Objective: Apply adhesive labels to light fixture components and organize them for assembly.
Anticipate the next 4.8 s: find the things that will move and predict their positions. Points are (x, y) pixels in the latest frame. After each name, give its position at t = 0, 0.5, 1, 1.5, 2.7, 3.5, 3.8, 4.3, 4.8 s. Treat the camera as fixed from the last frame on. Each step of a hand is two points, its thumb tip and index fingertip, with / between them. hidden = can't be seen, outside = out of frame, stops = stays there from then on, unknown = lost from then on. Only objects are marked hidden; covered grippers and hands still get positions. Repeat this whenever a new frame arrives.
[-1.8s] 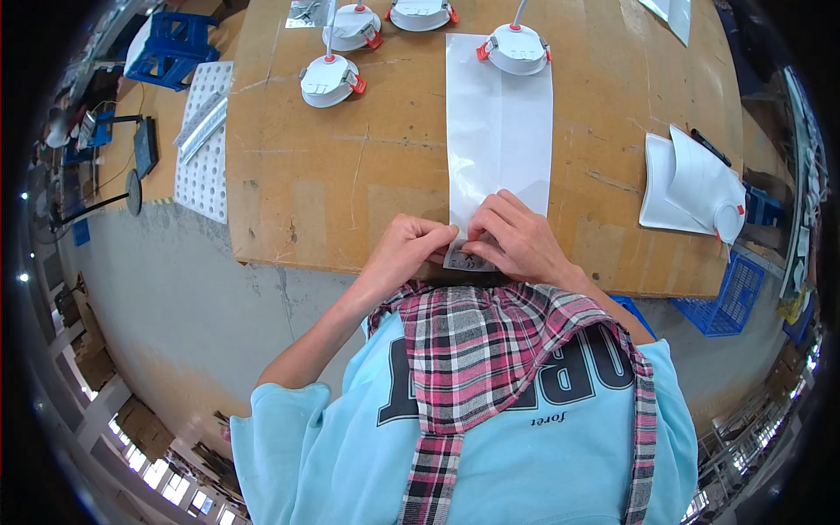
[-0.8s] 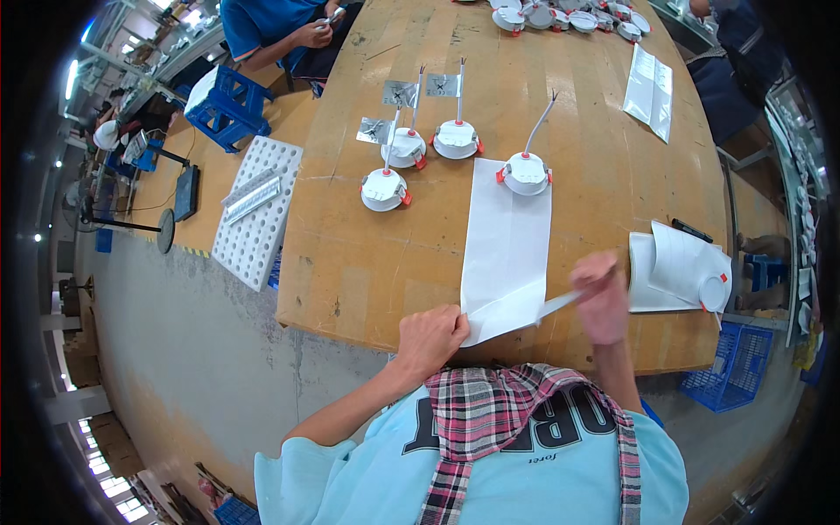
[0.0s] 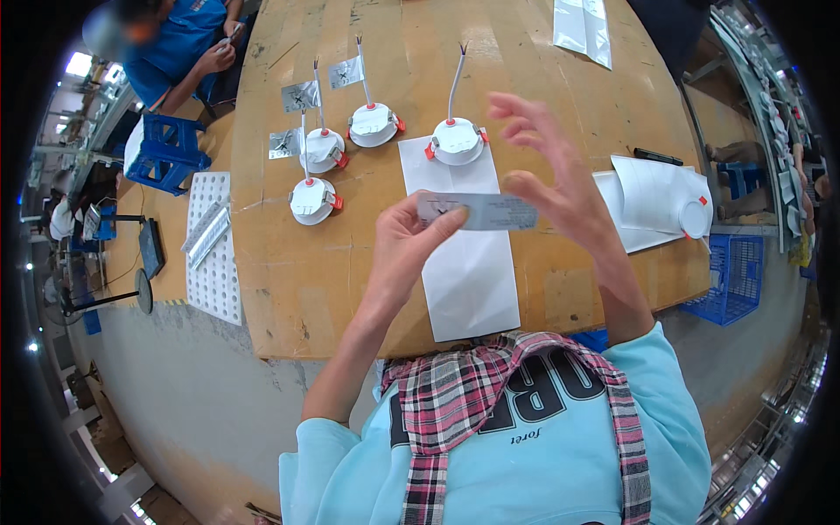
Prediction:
silver adhesive label: (478, 211) (516, 125) (474, 144) (477, 160) (586, 84) (477, 80) (521, 59) (520, 177) (510, 164)
white round downlight with red clips: (457, 142) (457, 142) (475, 195) (478, 197) (477, 195) (489, 215) stops
left hand: (465, 216)/(462, 206) (458, 158)/(417, 109) (485, 223)/(438, 161) (462, 153)/(454, 146) (485, 220)/(448, 157) (488, 248)/(471, 161) (495, 254)/(469, 160) (507, 182)/(475, 135) (497, 157)/(490, 151)
right hand: (490, 172)/(492, 128) (544, 129)/(547, 125) (504, 138)/(503, 136) (501, 156)/(501, 152) (584, 113)/(573, 97) (475, 132)/(498, 93) (523, 103)/(543, 76) (548, 178)/(546, 174) (535, 166)/(533, 166)

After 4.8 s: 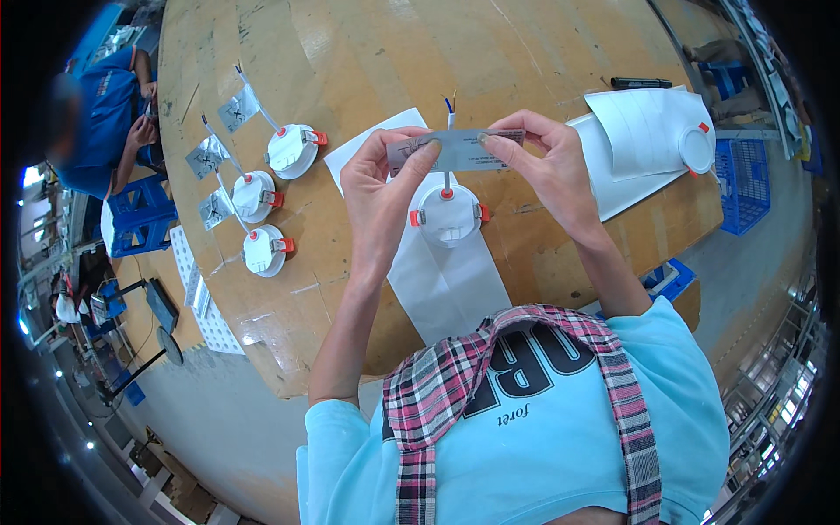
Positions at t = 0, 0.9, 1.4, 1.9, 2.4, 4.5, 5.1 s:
silver adhesive label: (455, 150) (450, 148) (451, 147) (446, 148) (440, 148) (427, 155) (435, 164)
white round downlight with red clips: (449, 214) (449, 214) (449, 214) (449, 214) (449, 214) (466, 220) (468, 212)
left hand: (434, 148)/(426, 140) (428, 147)/(417, 148) (428, 146)/(416, 151) (422, 144)/(418, 147) (433, 149)/(430, 140) (461, 190)/(452, 183) (468, 200)/(453, 185)
right hand: (487, 143)/(487, 140) (480, 142)/(480, 138) (481, 142)/(481, 137) (479, 141)/(476, 136) (483, 140)/(486, 109) (460, 157)/(462, 142) (461, 160)/(461, 147)

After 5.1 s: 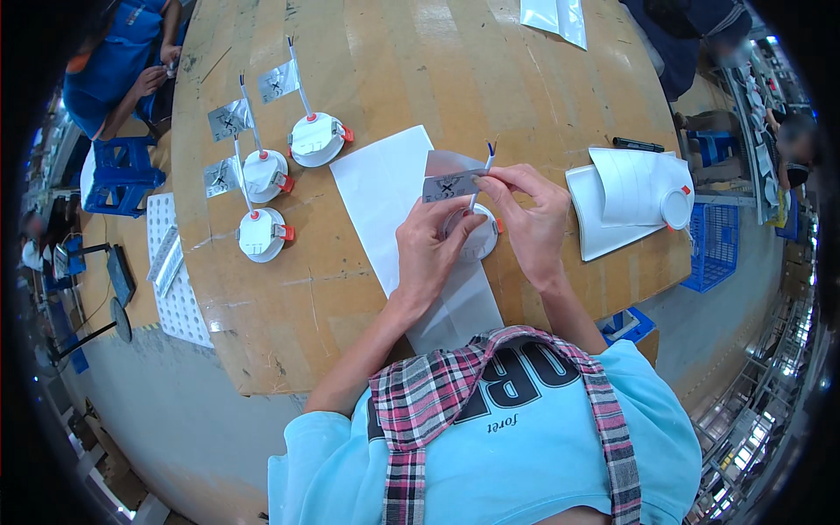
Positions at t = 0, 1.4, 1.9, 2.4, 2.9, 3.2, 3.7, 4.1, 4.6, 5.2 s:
silver adhesive label: (453, 184) (440, 193) (439, 206) (440, 209) (447, 217) (447, 216) (460, 207) (460, 199) (463, 206) (456, 214)
white round downlight with red clips: (474, 234) (455, 245) (456, 257) (460, 265) (458, 272) (453, 272) (470, 265) (468, 262) (459, 275) (456, 277)
left hand: (473, 223)/(461, 207) (418, 191)/(412, 195) (417, 203)/(409, 205) (421, 205)/(412, 206) (429, 210)/(420, 210) (427, 207)/(420, 203) (424, 191)/(423, 179) (427, 188)/(435, 181) (455, 214)/(455, 217) (449, 211)/(451, 209)
right hand: (482, 184)/(484, 173) (465, 196)/(470, 186) (462, 208)/(464, 194) (465, 211)/(468, 202) (469, 218)/(473, 215) (469, 215)/(473, 215) (484, 203)/(482, 207) (483, 198)/(481, 202) (468, 198)/(473, 205) (460, 201)/(462, 207)

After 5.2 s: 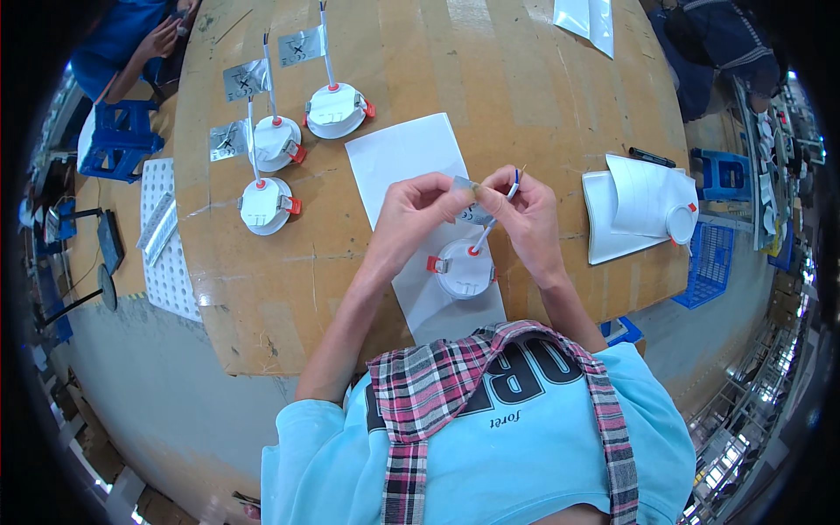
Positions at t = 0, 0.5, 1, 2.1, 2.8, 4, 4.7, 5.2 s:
silver adhesive label: (472, 203) (463, 205) (465, 201) (480, 178) (486, 259) (459, 231) (465, 201) (466, 199)
white round downlight with red clips: (465, 268) (462, 268) (464, 267) (474, 224) (458, 311) (387, 320) (429, 281) (440, 278)
left hand: (469, 200)/(469, 198) (461, 213)/(458, 203) (462, 211)/(458, 210) (490, 239)/(481, 181) (412, 262)/(399, 219) (330, 302)/(365, 296) (434, 227)/(430, 200) (447, 212)/(444, 211)
right hand: (481, 191)/(481, 197) (475, 192)/(478, 196) (475, 193)/(479, 195) (490, 188)/(497, 177) (534, 202)/(538, 180) (529, 209)/(454, 231) (468, 214)/(453, 197) (475, 211)/(463, 200)

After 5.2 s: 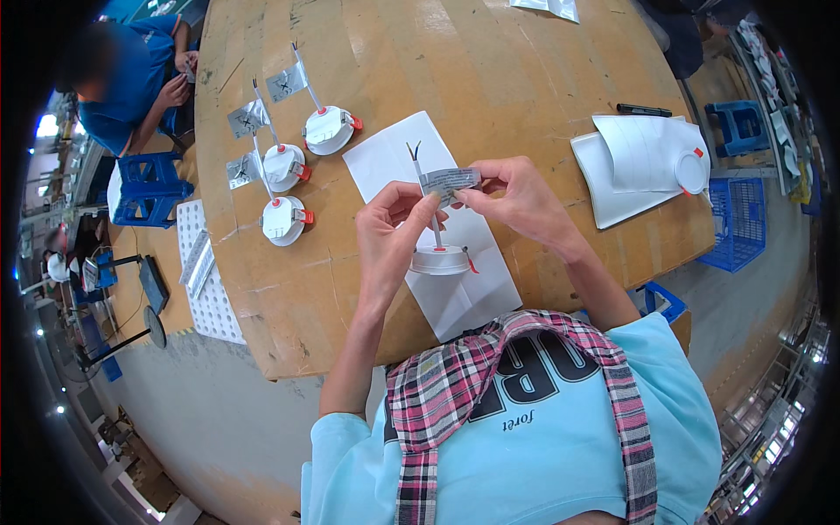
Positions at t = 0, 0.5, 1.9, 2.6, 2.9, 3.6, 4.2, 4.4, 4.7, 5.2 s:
silver adhesive label: (450, 182) (451, 183) (424, 178) (431, 168) (427, 164) (421, 176) (432, 126) (370, 139) (307, 116) (310, 91)
white round downlight with red clips: (440, 260) (436, 256) (443, 250) (466, 229) (456, 231) (450, 248) (428, 195) (384, 200) (323, 184) (330, 147)
white round downlight with red clips: (283, 220) (283, 220) (283, 220) (283, 220) (283, 220) (283, 220) (283, 220) (283, 220) (283, 220) (291, 167)
white round downlight with red clips: (282, 167) (282, 167) (282, 167) (282, 167) (282, 167) (282, 167) (282, 167) (282, 167) (282, 167) (282, 131)
left hand: (435, 197)/(435, 198) (433, 200)/(432, 199) (438, 179)/(459, 173) (433, 171)/(439, 168) (412, 165)/(414, 147) (409, 173)/(414, 176) (458, 216)/(427, 167) (410, 213)/(383, 175) (351, 205)/(291, 180) (351, 162)/(275, 147)
right hand: (462, 193)/(452, 186) (466, 189)/(463, 189) (443, 156)/(437, 154) (447, 140)/(447, 150) (444, 135)/(443, 149) (438, 151)/(439, 159) (469, 121)/(464, 129) (469, 119)/(457, 119) (466, 127)/(458, 119) (394, 163)/(393, 138)

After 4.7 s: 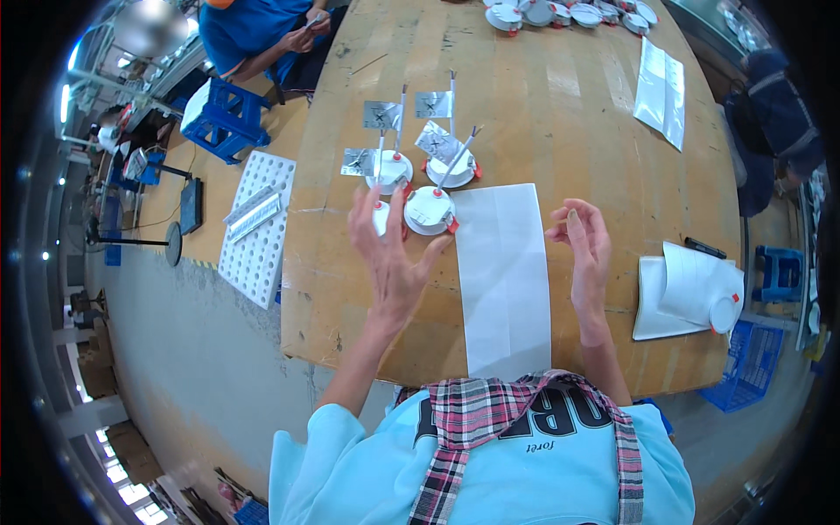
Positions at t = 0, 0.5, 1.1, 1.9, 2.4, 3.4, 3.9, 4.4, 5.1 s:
silver adhesive label: (440, 143) (450, 122) (467, 90) hidden hidden hidden hidden (485, 88) hidden
white round downlight with red clips: (429, 210) (442, 178) (443, 147) (451, 147) (451, 147) (451, 147) (451, 147) (451, 147) (420, 45)
white round downlight with red clips: (382, 218) (397, 178) (402, 134) (402, 153) (398, 158) (398, 171) (401, 170) (395, 166) (388, 45)
white round downlight with red clips: (390, 171) (404, 142) (417, 96) (414, 90) (412, 87) (412, 87) (412, 87) (412, 87) (393, 25)
white round downlight with red clips: (451, 168) (451, 168) (460, 114) (455, 113) (450, 112) (450, 112) (450, 112) (450, 112) (428, 21)
left hand: (444, 239)/(403, 194) (454, 199)/(393, 153) (455, 153)/(399, 115) (403, 92)/(406, 97) (403, 98)/(410, 102) (403, 108)/(410, 112) (400, 108)/(410, 110) (386, 144)/(365, 132) (419, 61)/(372, 39)
right hand: (570, 216)/(563, 205) (499, 220)/(505, 198) (476, 153)/(492, 116) (416, 99)/(417, 81) (416, 100)/(423, 95) (422, 103)/(422, 101) (425, 95)/(423, 91) (535, 123)/(531, 108) (426, 65)/(446, 38)

